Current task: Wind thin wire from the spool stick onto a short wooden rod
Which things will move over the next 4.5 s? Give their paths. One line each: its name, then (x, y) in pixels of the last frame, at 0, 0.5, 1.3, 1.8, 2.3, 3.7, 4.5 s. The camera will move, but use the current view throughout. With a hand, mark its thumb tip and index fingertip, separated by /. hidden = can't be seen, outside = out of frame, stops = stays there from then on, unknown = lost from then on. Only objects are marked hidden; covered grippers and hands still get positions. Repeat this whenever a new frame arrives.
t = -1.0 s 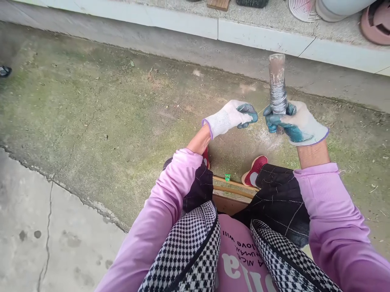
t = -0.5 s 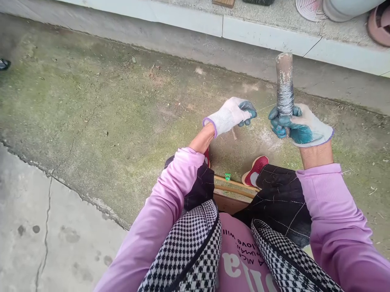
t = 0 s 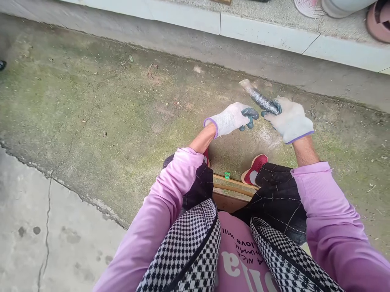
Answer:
thick wooden stick with a large wire coil: (261, 99) (246, 134) (262, 98) (249, 136) (276, 92) (257, 131) (280, 90)
thin wooden rod with a little wire: hidden hidden hidden hidden (223, 133) (226, 145) (237, 135)
left hand: (247, 124)/(257, 122) (239, 123)/(242, 125) (250, 120)/(254, 119) (241, 122)/(242, 125) (249, 119)/(254, 117) (242, 118)/(245, 118) (261, 116)/(259, 118)
right hand: (262, 115)/(264, 114) (259, 142)/(260, 141) (260, 117)/(267, 113) (260, 144)/(264, 141) (262, 121)/(266, 111) (269, 141)/(272, 139) (264, 113)/(273, 105)

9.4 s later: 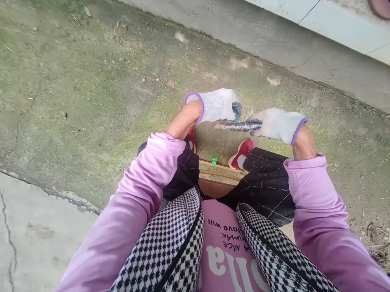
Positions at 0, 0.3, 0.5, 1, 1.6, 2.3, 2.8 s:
thick wooden stick with a large wire coil: (240, 127) (250, 112) (259, 99) (263, 75) (276, 63) (266, 69) (272, 65)

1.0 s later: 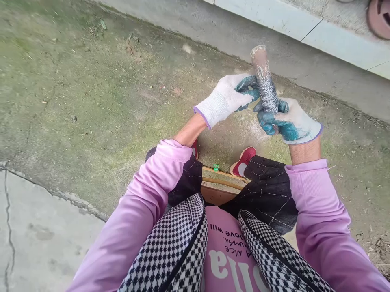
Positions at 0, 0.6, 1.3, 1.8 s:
thick wooden stick with a large wire coil: (266, 91) (279, 81) (269, 86) (275, 84)
left hand: (251, 99)/(255, 95) (255, 94)/(264, 87) (253, 91)/(262, 80) (263, 90)/(268, 86)
right hand: (255, 121)/(257, 111) (260, 119)/(264, 108) (257, 120)/(252, 110) (269, 118)/(259, 114)

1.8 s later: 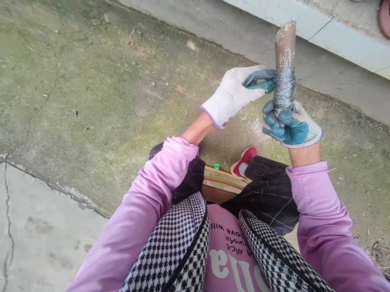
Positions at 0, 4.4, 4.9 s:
thick wooden stick with a large wire coil: (285, 83) (248, 126) (268, 100)
right hand: (277, 117)/(265, 113) (254, 133)/(261, 129) (259, 127)/(261, 115)

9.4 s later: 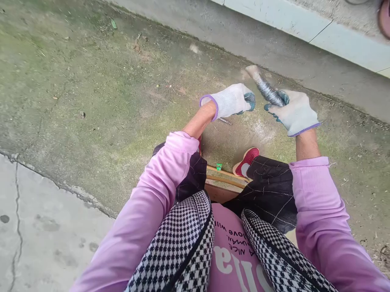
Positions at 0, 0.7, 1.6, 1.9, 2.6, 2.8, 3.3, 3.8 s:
thick wooden stick with a large wire coil: (268, 91) (258, 113) (249, 123) (258, 116) (260, 96) (253, 120) (271, 91) (257, 110)
thin wooden rod with a little wire: (223, 119) (225, 119) (228, 122) (231, 117) (220, 123) (217, 120) (222, 120) (224, 122)
right hand: (260, 111)/(270, 105) (256, 132)/(261, 123) (260, 135)/(262, 132) (257, 135)/(259, 125) (261, 112)/(266, 109) (261, 132)/(265, 128) (261, 118)/(263, 107) (259, 125)/(266, 119)

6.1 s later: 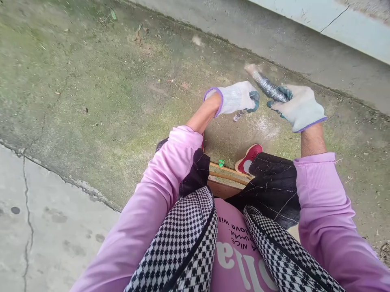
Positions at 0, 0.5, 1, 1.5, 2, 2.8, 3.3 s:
thick wooden stick with a large wire coil: (269, 88) (256, 121) (277, 84) (305, 63) (314, 60) (338, 50) (332, 51)
thin wooden rod with a little wire: hidden hidden (239, 118) (244, 100) (243, 84) (250, 72) (249, 73)
right hand: (266, 107)/(274, 102) (266, 132)/(271, 128) (265, 114)/(274, 104) (276, 91)/(287, 83) (283, 96)/(288, 82) (292, 95)/(301, 80) (290, 96)/(297, 81)

